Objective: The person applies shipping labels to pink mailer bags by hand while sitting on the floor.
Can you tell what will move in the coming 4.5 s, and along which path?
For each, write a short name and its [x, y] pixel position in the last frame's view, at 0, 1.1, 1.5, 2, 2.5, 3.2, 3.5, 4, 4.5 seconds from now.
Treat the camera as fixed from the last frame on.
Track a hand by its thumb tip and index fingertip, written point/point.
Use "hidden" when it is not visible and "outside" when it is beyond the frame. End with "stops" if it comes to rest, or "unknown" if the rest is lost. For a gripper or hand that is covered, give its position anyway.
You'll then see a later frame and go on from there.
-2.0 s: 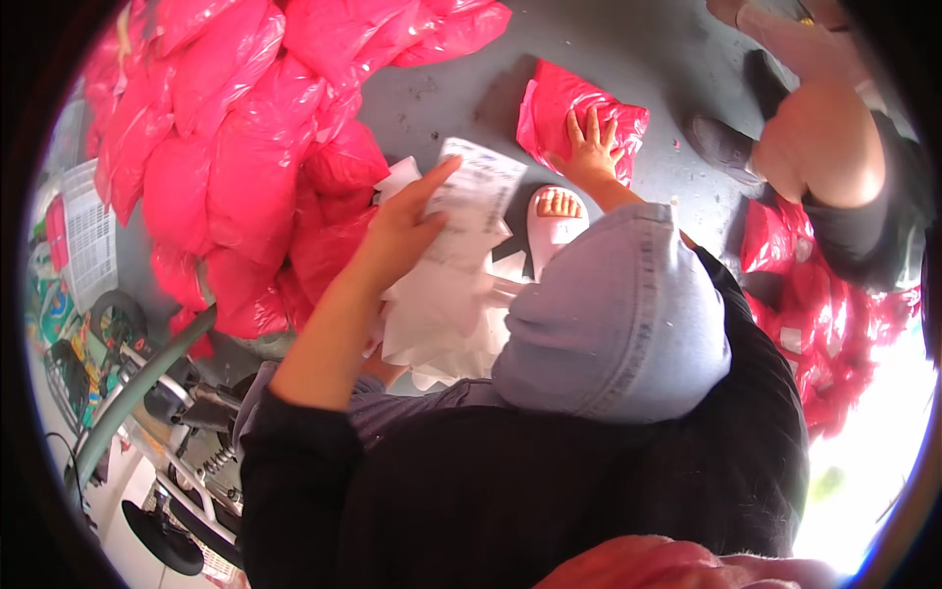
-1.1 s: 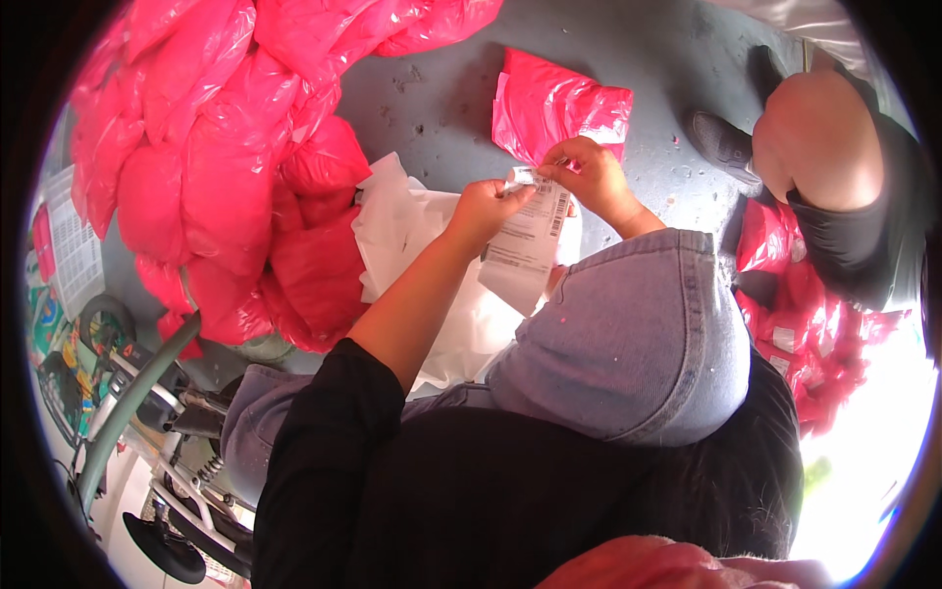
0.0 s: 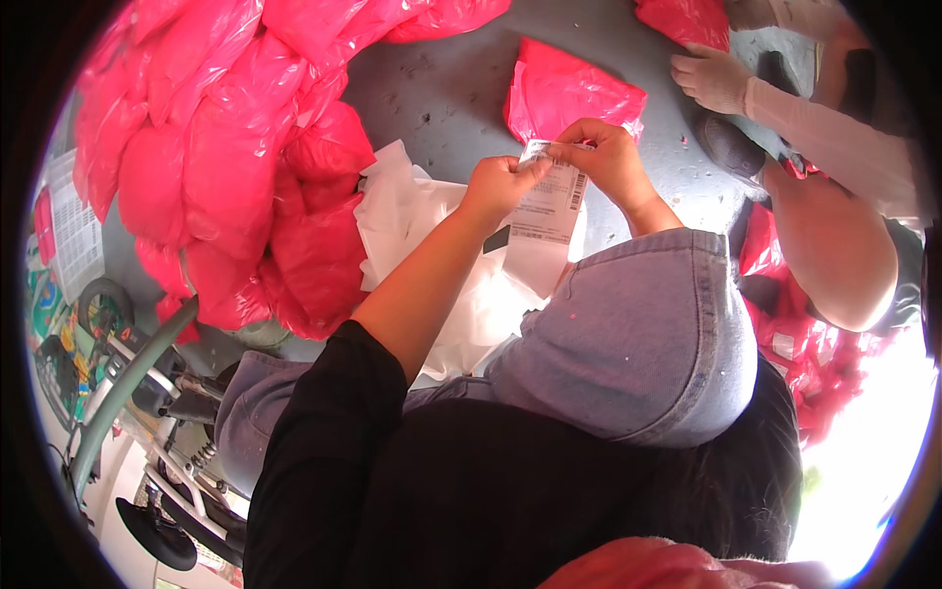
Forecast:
strip of white shipping labels: [537, 253] [396, 273] [290, 398] [254, 430] [291, 337] [405, 212] [463, 198] [510, 229] [523, 242]
pink mailer bag: [574, 97] [579, 118] [754, 302] hidden hidden hidden hidden hidden hidden
pink mailer bag: hidden hidden hidden hidden [426, 7] [596, 129] [587, 113] [579, 109] [579, 109]
white shipping label: [549, 194] [582, 117] [767, 307] hidden hidden hidden hidden hidden hidden
white shipping label: hidden hidden hidden [248, 420] [290, 337] [411, 191] [480, 162] [521, 209] [552, 190]
left hand: [549, 163]/[540, 179] [360, 343]/[357, 361] [306, 473]/[308, 449] [253, 455]/[250, 448] [276, 398]/[279, 379] [367, 249]/[387, 201] [460, 206]/[439, 128] [519, 225]/[509, 172] [548, 184]/[544, 189]
right hand: [553, 153]/[559, 148] [610, 104]/[633, 93] [776, 346]/[774, 331] [586, 18]/[582, 41] outside/[513, 3] [592, 103]/[637, 83] [544, 86]/[546, 56] [547, 193]/[549, 187] [576, 155]/[578, 148]

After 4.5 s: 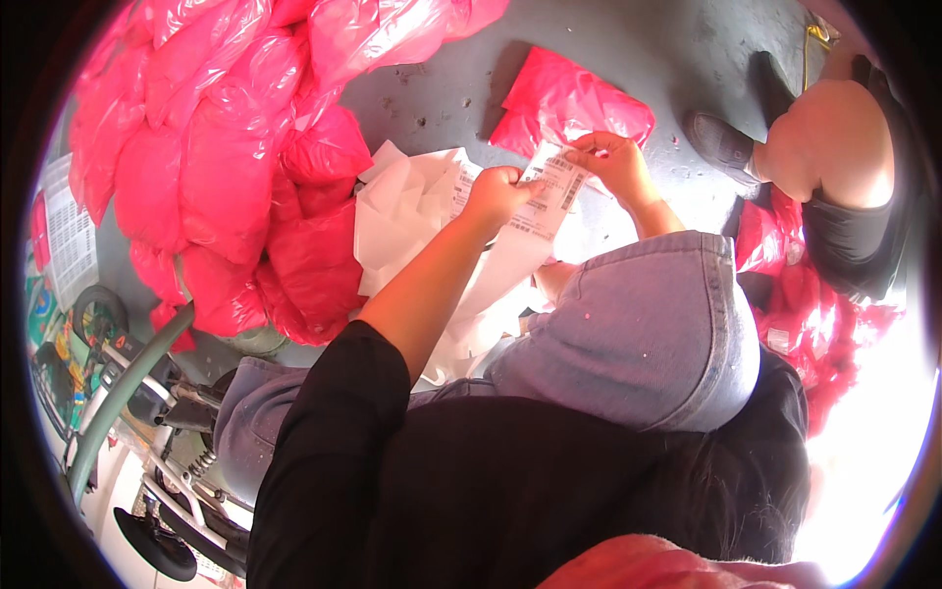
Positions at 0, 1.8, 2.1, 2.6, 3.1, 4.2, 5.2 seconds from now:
strip of white shipping labels: [518, 243] [258, 354] [277, 397] [318, 358] [378, 311] [526, 247] [416, 240]
pink mailer bag: [571, 107] [776, 379] hidden hidden hidden hidden hidden
pink mailer bag: hidden hidden hidden [408, 24] [588, 128] [569, 117] [564, 129]
white shipping label: [546, 191] [771, 384] hidden hidden hidden hidden hidden
white shipping label: hidden hidden [271, 387] [314, 357] [374, 322] [539, 204] [555, 131]
left hand: [541, 186]/[537, 191] [234, 427]/[218, 396] [258, 419]/[245, 385] [287, 391]/[294, 364] [338, 352]/[340, 305] [523, 209]/[522, 214] [410, 324]/[389, 340]
right hand: [569, 157]/[571, 149] [797, 408]/[799, 396] [660, 143]/[648, 152] [452, 30]/[455, 23] [527, 151]/[550, 98] [556, 180]/[558, 176] [547, 119]/[572, 86]

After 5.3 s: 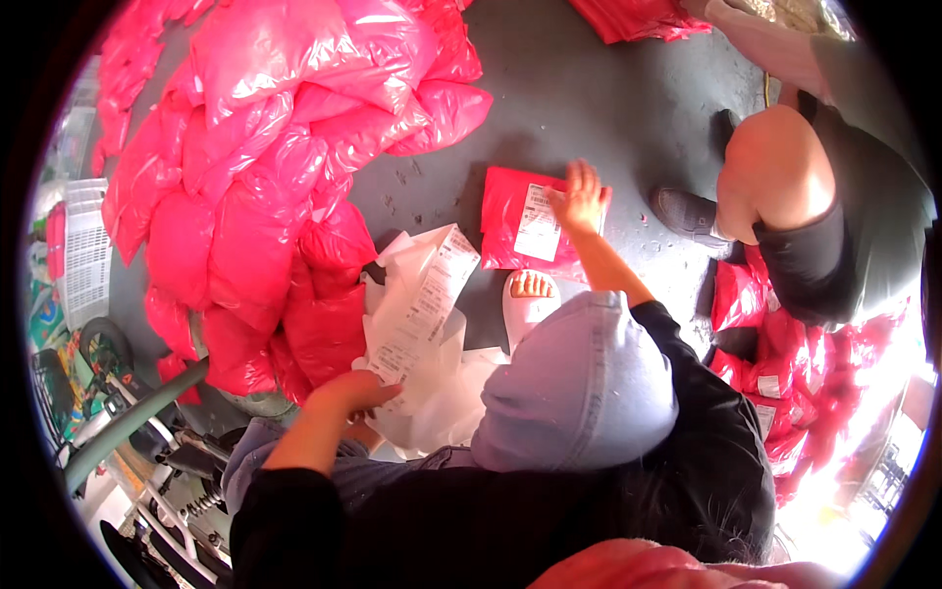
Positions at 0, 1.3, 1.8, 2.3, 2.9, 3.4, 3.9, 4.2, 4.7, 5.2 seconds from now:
strip of white shipping labels: [417, 317] [341, 414] [337, 354] [430, 329] [484, 313] [500, 292] [413, 296] [385, 312] [326, 465] [359, 490]
pink mailer bag: hidden [368, 127] [519, 192] [539, 209] [526, 205] [526, 205] [533, 211] [542, 215] [756, 396] hidden
white shipping label: hidden hidden hidden [434, 312] [490, 280] [534, 238] [547, 213] [559, 208] hidden hidden
white shipping label: hidden hidden hidden hidden hidden hidden hidden hidden [326, 465] [361, 492]
left hand: [395, 401]/[376, 407] [305, 451]/[331, 434] [306, 407]/[328, 384] [418, 319]/[401, 251] [495, 270]/[488, 248] [519, 244]/[499, 265] [417, 308]/[411, 343] [356, 365]/[352, 364] [286, 481]/[301, 472] [354, 503]/[365, 483]
right hand: [541, 205]/[565, 182] [387, 130]/[362, 112] [563, 162]/[557, 150] [556, 253]/[578, 204] [514, 260]/[518, 252] [556, 213]/[558, 209] [550, 198]/[569, 169] [566, 193]/[601, 186] [756, 382]/[745, 376] [481, 147]/[492, 167]

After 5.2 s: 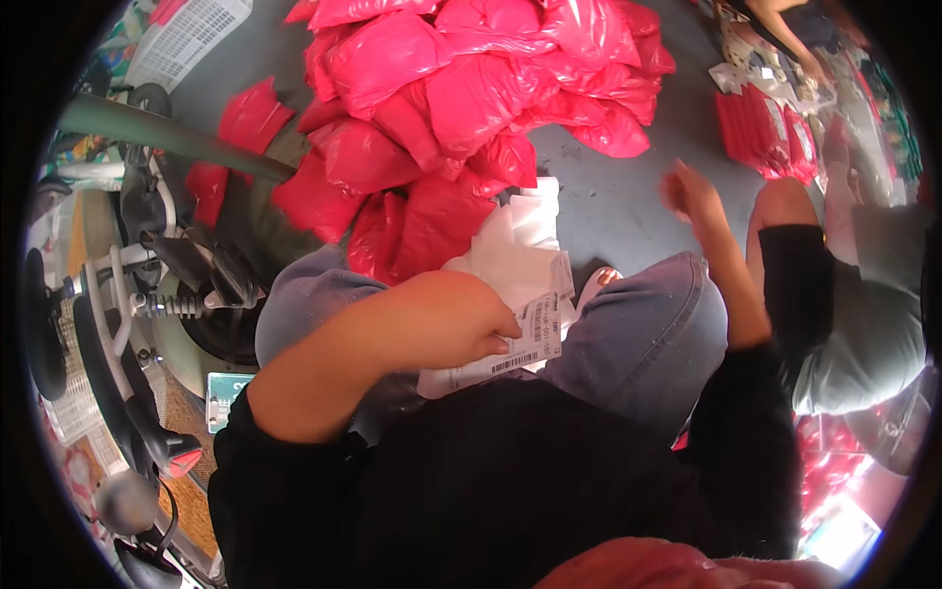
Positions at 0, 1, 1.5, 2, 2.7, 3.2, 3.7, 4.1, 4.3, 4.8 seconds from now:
strip of white shipping labels: [508, 336] [549, 278] [581, 262] [601, 261] [618, 261] [566, 260] [584, 155] [505, 118] [421, 161] [391, 140]
pink mailer bag: hidden [651, 225] [668, 229] [668, 229] [668, 229] [652, 232] [652, 242] [737, 414] hidden hidden
white shipping label: [508, 339] [546, 281] [589, 259] [625, 249] [658, 248] [662, 240] [652, 243] [741, 418] hidden hidden
white shipping label: hidden hidden hidden hidden hidden hidden hidden hidden [406, 151] [387, 127]
left hand: [495, 347]/[512, 333] [506, 278]/[532, 274] [565, 258]/[580, 218] [615, 244]/[616, 207] [633, 248]/[614, 257] [554, 247]/[531, 267] [544, 219]/[553, 208] [461, 134]/[481, 96] [344, 130]/[361, 86] [359, 181]/[353, 147]
right hand: [674, 167]/[664, 183] [673, 224]/[677, 217] [693, 200]/[698, 194] [653, 237]/[649, 229] [681, 239]/[681, 240] [680, 231]/[700, 227] [678, 246]/[683, 256] [732, 436]/[724, 435] [724, 425]/[719, 420] [542, 90]/[544, 121]

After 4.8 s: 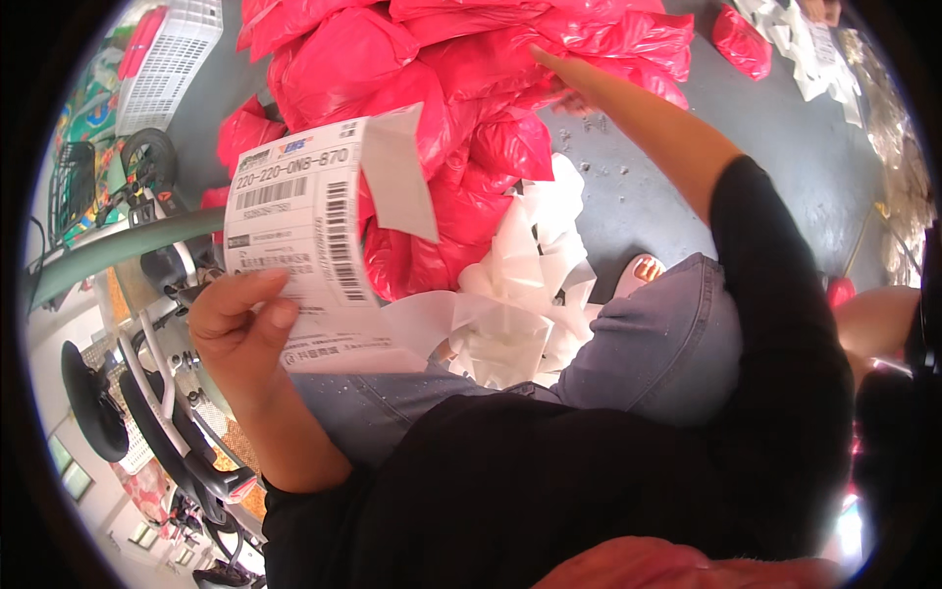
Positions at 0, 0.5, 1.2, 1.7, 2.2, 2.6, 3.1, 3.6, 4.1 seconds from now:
strip of white shipping labels: [309, 250] [373, 228] [634, 266] [627, 311] [647, 278] [556, 337] [557, 273] [508, 270] [534, 243]
pink mailer bag: [493, 74] [657, 167] [717, 229] [717, 229] [717, 229] [715, 230] [727, 257] hidden hidden
white shipping label: [299, 236] [366, 226] [645, 256] [652, 285] [692, 229] [693, 227] [694, 249] hidden hidden
white shipping label: hidden hidden hidden hidden hidden hidden [547, 288] [508, 270] [531, 248]
left hand: [289, 315]/[267, 285] [350, 291]/[340, 225] [628, 268]/[635, 198] [656, 271]/[648, 277] [633, 256]/[641, 285] [552, 311]/[538, 334] [520, 307]/[540, 294] [475, 293]/[502, 265] [489, 275]/[523, 251]
right hand: [539, 57]/[551, 93] [706, 184]/[704, 182] [686, 230]/[669, 219] [671, 261]/[671, 258] [707, 211]/[711, 209] [667, 222]/[694, 196] [729, 260]/[725, 262] [775, 384]/[776, 378] [622, 111]/[622, 97]

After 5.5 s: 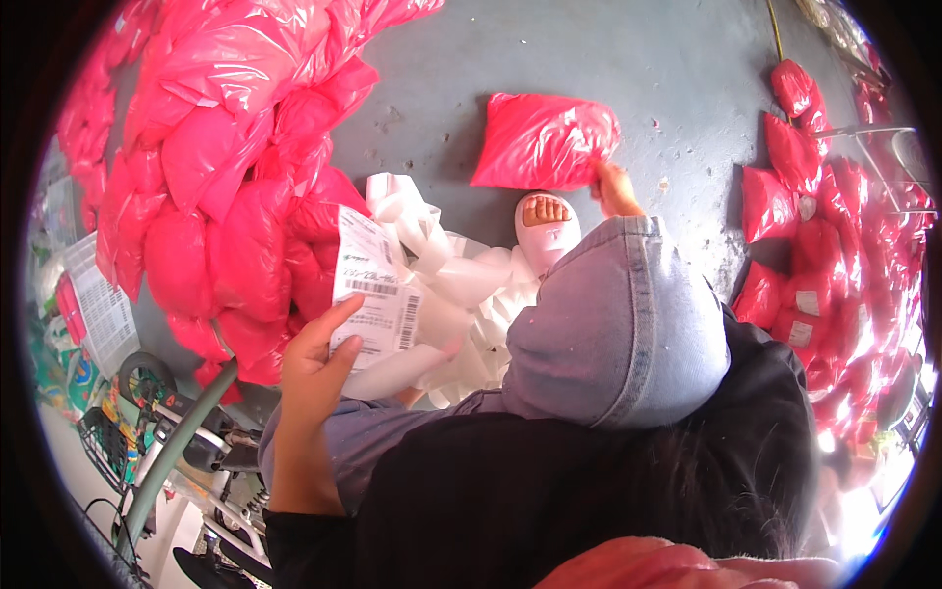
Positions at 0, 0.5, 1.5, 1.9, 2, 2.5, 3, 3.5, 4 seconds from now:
strip of white shipping labels: [372, 302] [450, 228] [497, 242] [506, 228] [518, 229] [554, 201] [533, 264] [416, 347] [338, 430]
pink mailer bag: [545, 143] [574, 110] [574, 110] [574, 110] [574, 110] [574, 110] [570, 112] [580, 116] [826, 240]
white shipping label: [374, 312] [453, 243] [503, 214] [515, 201] [527, 194] [565, 119] [574, 113] [577, 116] [831, 223]
left hand: [351, 359]/[348, 315] [437, 262]/[404, 190] [491, 197]/[485, 183] [514, 186]/[508, 195] [519, 181]/[514, 199] [523, 176]/[551, 200] [516, 266]/[509, 284] [399, 353]/[385, 370] [309, 439]/[319, 427]
right hand: [582, 153]/[578, 168] [520, 134]/[522, 129] [518, 193]/[521, 183] [536, 170]/[547, 166] [541, 158]/[548, 154] [571, 90]/[581, 83] [583, 94]/[593, 81] [605, 78]/[637, 74] [836, 274]/[836, 265]

